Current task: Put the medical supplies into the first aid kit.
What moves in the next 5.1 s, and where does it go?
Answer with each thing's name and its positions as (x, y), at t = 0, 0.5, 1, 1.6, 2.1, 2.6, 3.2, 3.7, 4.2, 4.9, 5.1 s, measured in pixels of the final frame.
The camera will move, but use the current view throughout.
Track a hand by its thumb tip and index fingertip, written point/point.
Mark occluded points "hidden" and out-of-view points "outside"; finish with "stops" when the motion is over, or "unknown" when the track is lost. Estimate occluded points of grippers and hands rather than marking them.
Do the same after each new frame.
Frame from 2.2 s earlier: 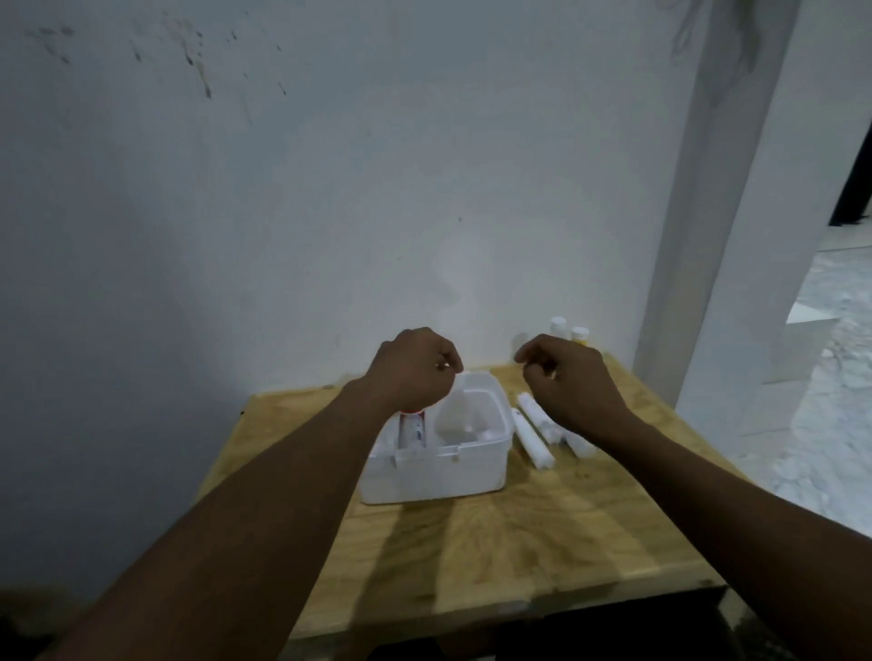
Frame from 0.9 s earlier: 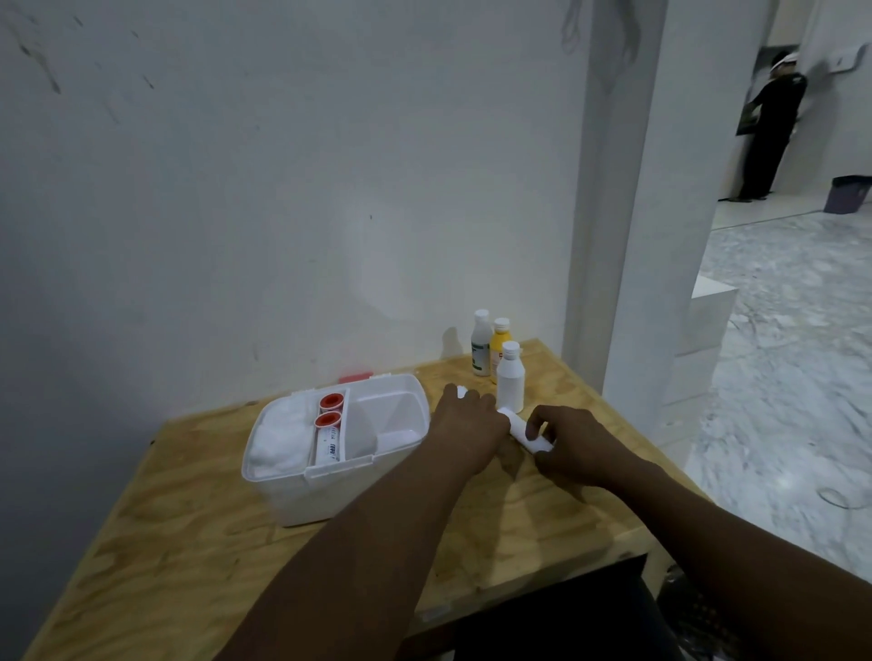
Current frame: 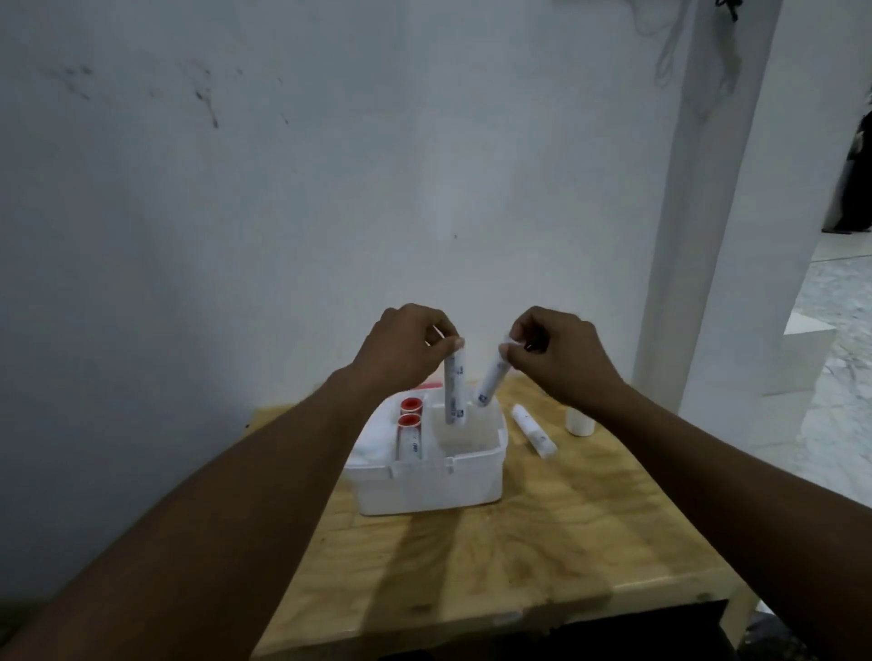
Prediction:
wrapped white gauze roll: (454, 383) (435, 440) (444, 440) (441, 444) stops
wrapped white gauze roll: (495, 375) (456, 438) (464, 439) stops
wrapped white gauze roll: (534, 431) (534, 431) (534, 431) (534, 431) (534, 431) (534, 431) (553, 435) (566, 398) (435, 372) (438, 424) (434, 427)
plain white bottle: (580, 417) (580, 417) (580, 417) (580, 417) (580, 417) (580, 417) (584, 398) (603, 378) (498, 348) (460, 420) (454, 420)
left hand: (459, 339)/(455, 342) (446, 431)/(439, 417) (444, 445)/(444, 424) (437, 448)/(451, 435) (433, 424)/(448, 426) (521, 404)/(524, 392) (531, 420)/(538, 406) (544, 394)/(542, 381) (435, 365)/(425, 347) (437, 431)/(442, 411) (432, 430)/(440, 416)
right hand: (506, 350)/(514, 347) (458, 438)/(460, 425) (466, 435)/(466, 425) (460, 437)/(458, 440) (471, 405)/(470, 414) (577, 392)/(579, 382) (576, 384)/(581, 366) (603, 361)/(613, 349) (499, 327)/(509, 312) (455, 416)/(455, 394) (455, 417)/(452, 395)

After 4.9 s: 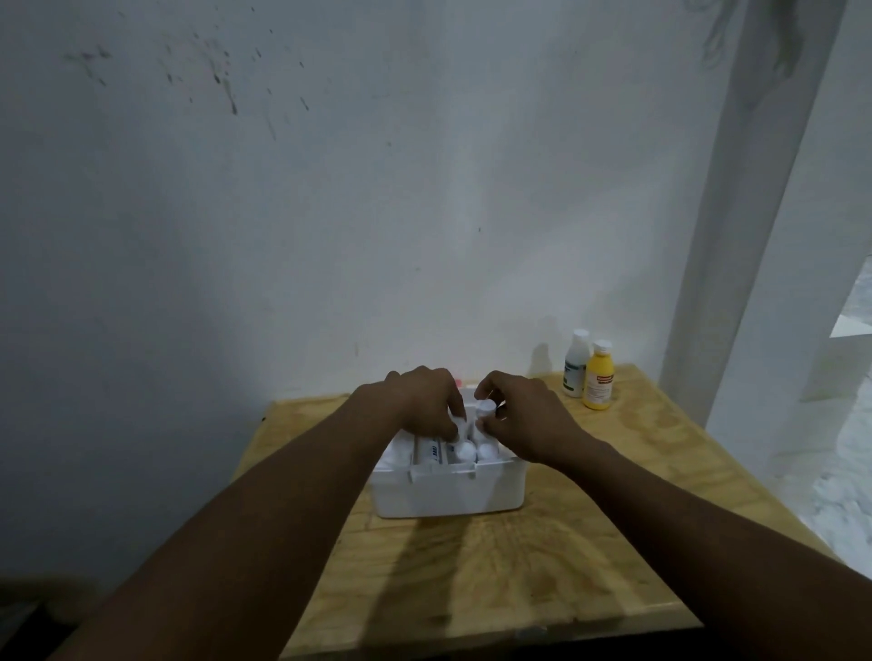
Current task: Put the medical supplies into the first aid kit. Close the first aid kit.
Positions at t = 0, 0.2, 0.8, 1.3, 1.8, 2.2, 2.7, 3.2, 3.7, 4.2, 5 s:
white bottle with green label: (576, 364) (576, 364) (576, 364) (576, 364) (576, 364) (579, 367) (534, 337) (460, 352) (466, 394) (478, 404) (480, 407)
yellow bottle with white cap: (598, 376) (598, 376) (598, 376) (598, 376) (598, 376) (603, 374) (593, 344) (504, 382) (498, 426) (501, 428) (506, 432)
left hand: (459, 434)/(463, 412) (453, 433)/(461, 417) (454, 415)/(464, 419) (449, 399)/(458, 407) (542, 364)/(547, 338) (577, 359)/(588, 333) (542, 312)/(534, 307) (468, 317)/(458, 311) (474, 387)/(469, 380) (486, 399)/(483, 394) (377, 385)/(369, 412)
right hand: (477, 418)/(477, 396) (477, 420)/(474, 396) (475, 421)/(476, 405) (520, 372)/(517, 377) (603, 354)/(604, 333) (600, 360)/(607, 343) (596, 323)/(606, 315) (503, 364)/(511, 346) (496, 418)/(497, 399) (503, 393)/(507, 402) (505, 376)/(507, 403)

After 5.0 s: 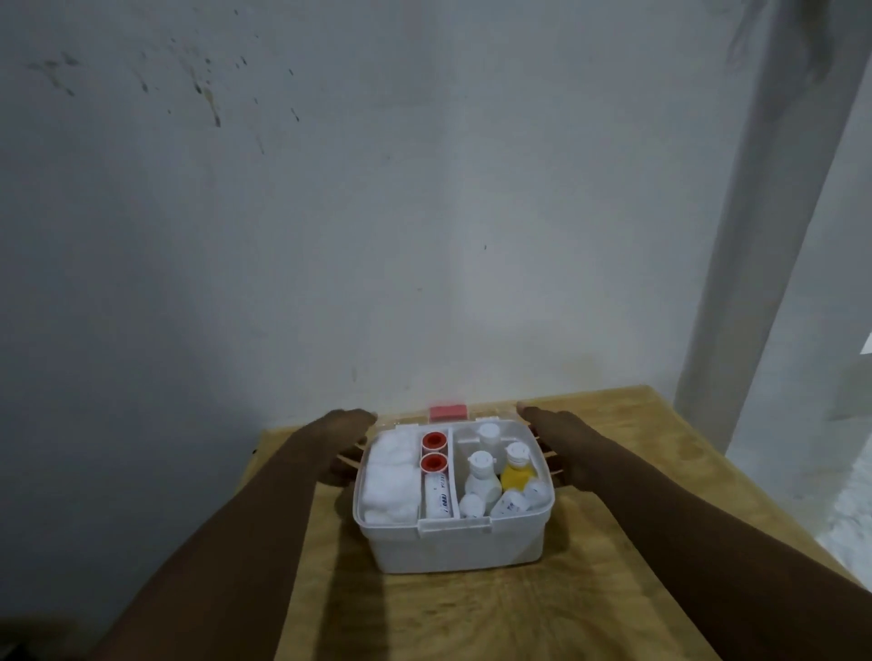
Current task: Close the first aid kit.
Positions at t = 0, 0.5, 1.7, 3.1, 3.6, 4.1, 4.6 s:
white first aid kit with clear lid: (454, 496) (456, 490) (452, 495) (452, 500) (511, 457) (525, 450) (525, 450)
left hand: (377, 419)/(368, 447) (381, 425)/(377, 437) (389, 396)/(378, 420) (374, 436)/(373, 426) (427, 415)/(417, 397) (485, 431)/(460, 382) (506, 449)/(481, 408)
right hand: (516, 408)/(518, 436) (515, 416)/(516, 420) (475, 438)/(498, 408) (477, 449)/(522, 402) (557, 408)/(586, 384) (566, 418)/(609, 362) (531, 447)/(546, 392)

